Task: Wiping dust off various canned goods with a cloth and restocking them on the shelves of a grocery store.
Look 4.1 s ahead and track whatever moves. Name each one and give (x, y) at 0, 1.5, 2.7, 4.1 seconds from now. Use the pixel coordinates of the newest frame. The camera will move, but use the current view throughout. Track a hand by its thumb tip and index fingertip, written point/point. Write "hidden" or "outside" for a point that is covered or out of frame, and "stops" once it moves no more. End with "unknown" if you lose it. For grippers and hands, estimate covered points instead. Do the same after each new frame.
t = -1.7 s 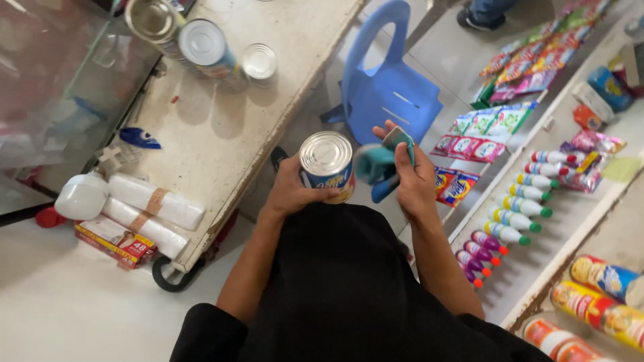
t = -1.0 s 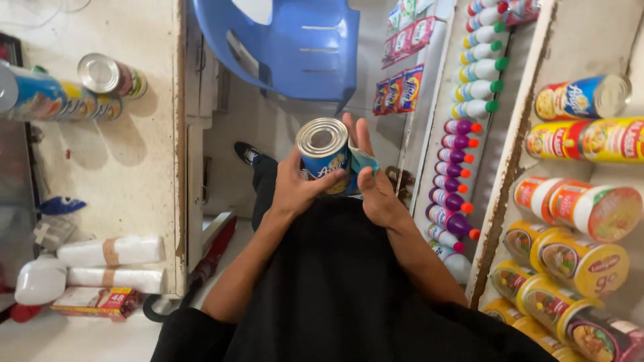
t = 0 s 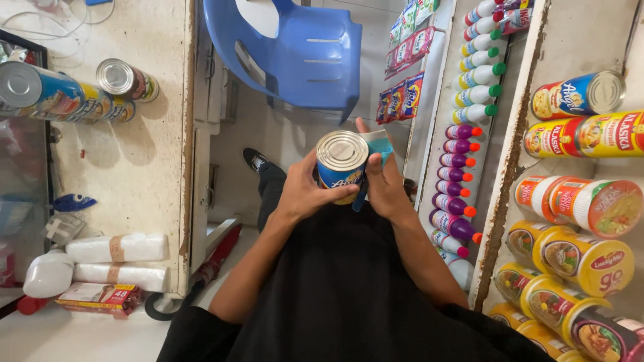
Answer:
blue and red Angel milk can: (341, 167) (304, 154) (346, 163) (336, 141)
teal and grey cloth: (376, 152) (346, 146) (390, 155) (386, 152)
left hand: (363, 193)/(340, 156) (328, 176)/(303, 154) (362, 203)/(345, 153) (367, 168)/(333, 137)
right hand: (373, 157)/(361, 124) (347, 158)/(335, 177) (389, 170)/(378, 196) (412, 164)/(382, 125)

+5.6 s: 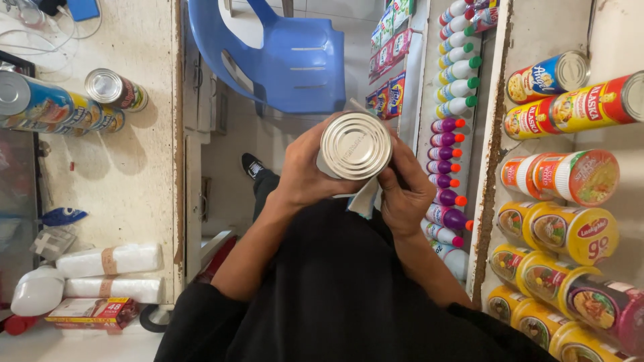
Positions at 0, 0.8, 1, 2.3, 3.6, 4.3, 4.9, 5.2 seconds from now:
blue and red Angel milk can: (354, 151) (328, 149) (302, 130) (248, 117) (244, 120) (250, 126) (256, 132) (246, 115)
teal and grey cloth: (368, 193) (372, 166) (336, 144) (278, 118) (239, 134) (251, 146) (257, 148) (247, 127)
left hand: (374, 179)/(347, 117) (321, 177)/(304, 106) (292, 151)/(270, 86) (229, 160)/(233, 67) (244, 104)/(269, 83) (251, 113)/(277, 96) (256, 121)/(283, 104) (246, 97)/(266, 80)
right hand: (377, 170)/(391, 140) (351, 153)/(348, 132) (331, 138)/(324, 123) (269, 121)/(283, 104) (221, 169)/(243, 117) (242, 180)/(252, 130) (243, 174)/(260, 134) (235, 154)/(252, 110)

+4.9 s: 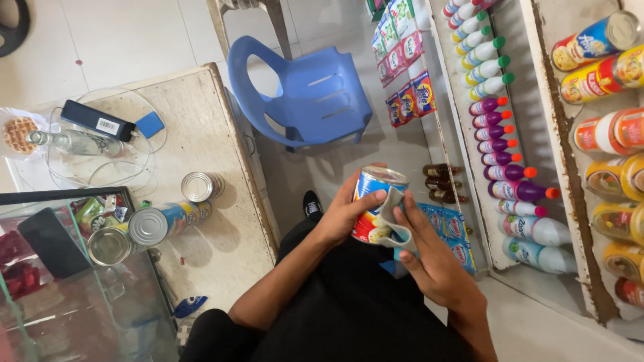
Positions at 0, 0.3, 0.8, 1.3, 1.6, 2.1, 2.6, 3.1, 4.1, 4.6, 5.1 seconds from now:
blue and red Angel milk can: (377, 204) (363, 193) (351, 179) (385, 179) (385, 165) (378, 172) (355, 168) (355, 177) (362, 186) (364, 184) (364, 181)
teal and grey cloth: (396, 222) (381, 207) (376, 180) (411, 177) (405, 176) (395, 185) (380, 179) (382, 190) (395, 186) (397, 177) (398, 174)
left hand: (381, 197)/(384, 168) (365, 180)/(362, 152) (362, 177)/(346, 138) (397, 182)/(380, 137) (397, 157)/(379, 123) (387, 168)/(372, 133) (364, 163)/(349, 126) (365, 177)/(348, 136) (360, 182)/(338, 132) (357, 174)/(340, 135) (354, 172)/(349, 142)
right hand: (397, 251)/(391, 208) (381, 236)/(377, 190) (373, 213)/(384, 156) (406, 204)/(427, 147) (395, 204)/(415, 157) (377, 208)/(410, 159) (367, 203)/(392, 149) (369, 216)/(391, 156) (386, 195)/(366, 210) (388, 191)/(365, 192) (392, 191)/(366, 185)

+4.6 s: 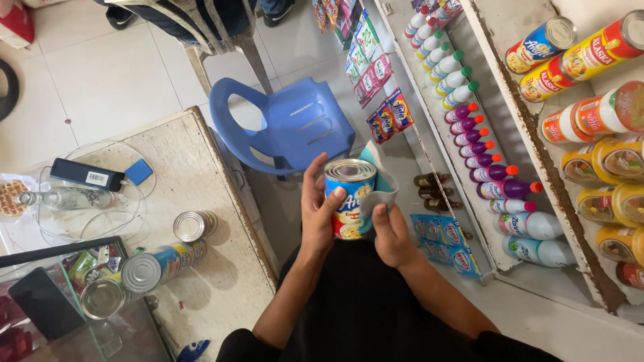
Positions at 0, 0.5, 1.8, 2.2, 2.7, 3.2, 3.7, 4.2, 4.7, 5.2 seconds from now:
left hand: (340, 191)/(322, 156) (338, 189)/(331, 162) (327, 185)/(325, 163) (330, 185)/(327, 164) (349, 192)/(342, 166) (338, 185)/(329, 162) (336, 184)/(330, 163) (343, 187)/(336, 163) (333, 181)/(331, 162) (332, 178)/(330, 160)
right hand: (370, 203)/(351, 207) (374, 203)/(351, 200) (367, 213)/(366, 169) (369, 211)/(369, 168) (385, 205)/(381, 170) (365, 208)/(369, 166) (366, 209)/(369, 167) (374, 203)/(350, 190) (373, 213)/(368, 170) (370, 213)/(371, 170)

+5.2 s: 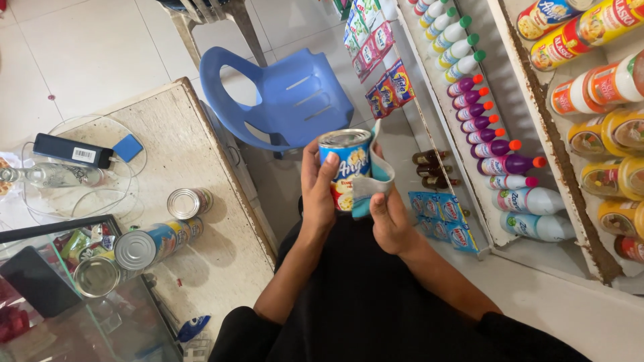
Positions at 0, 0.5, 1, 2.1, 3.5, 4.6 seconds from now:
blue and red Angel milk can: (346, 170) (337, 163) (335, 162) (332, 160) (332, 166) (358, 179)
teal and grey cloth: (374, 177) (364, 181) (364, 175) (361, 178) (360, 160) (387, 145)
left hand: (331, 156)/(329, 138) (315, 148)/(321, 135) (311, 145)/(318, 130) (322, 147)/(325, 131) (309, 149)/(309, 121) (357, 171)/(344, 132)
right hand: (372, 193)/(373, 148) (364, 197)/(367, 149) (366, 191)/(365, 138) (359, 200)/(363, 141) (360, 188)/(364, 130) (387, 171)/(393, 114)

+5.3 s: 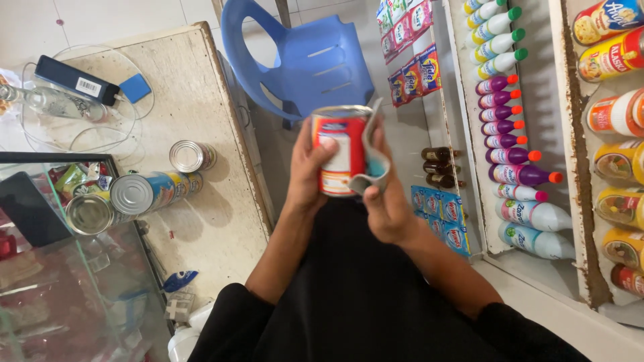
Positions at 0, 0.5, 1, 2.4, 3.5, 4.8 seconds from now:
blue and red Angel milk can: (341, 152) (358, 162) (344, 159) (376, 152) (396, 171) (398, 157)
teal and grey cloth: (373, 157) (398, 139) (382, 147) (393, 189) (389, 224) (432, 152)
left hand: (331, 142)/(326, 114) (344, 149)/(353, 112) (318, 143)/(331, 114) (377, 155)/(348, 111) outside (395, 218)/(442, 190)
right hand: (370, 189)/(377, 127) (390, 171)/(405, 109) (379, 175)/(386, 113) (420, 152)/(387, 136) (443, 161)/(407, 149) (416, 198)/(411, 172)

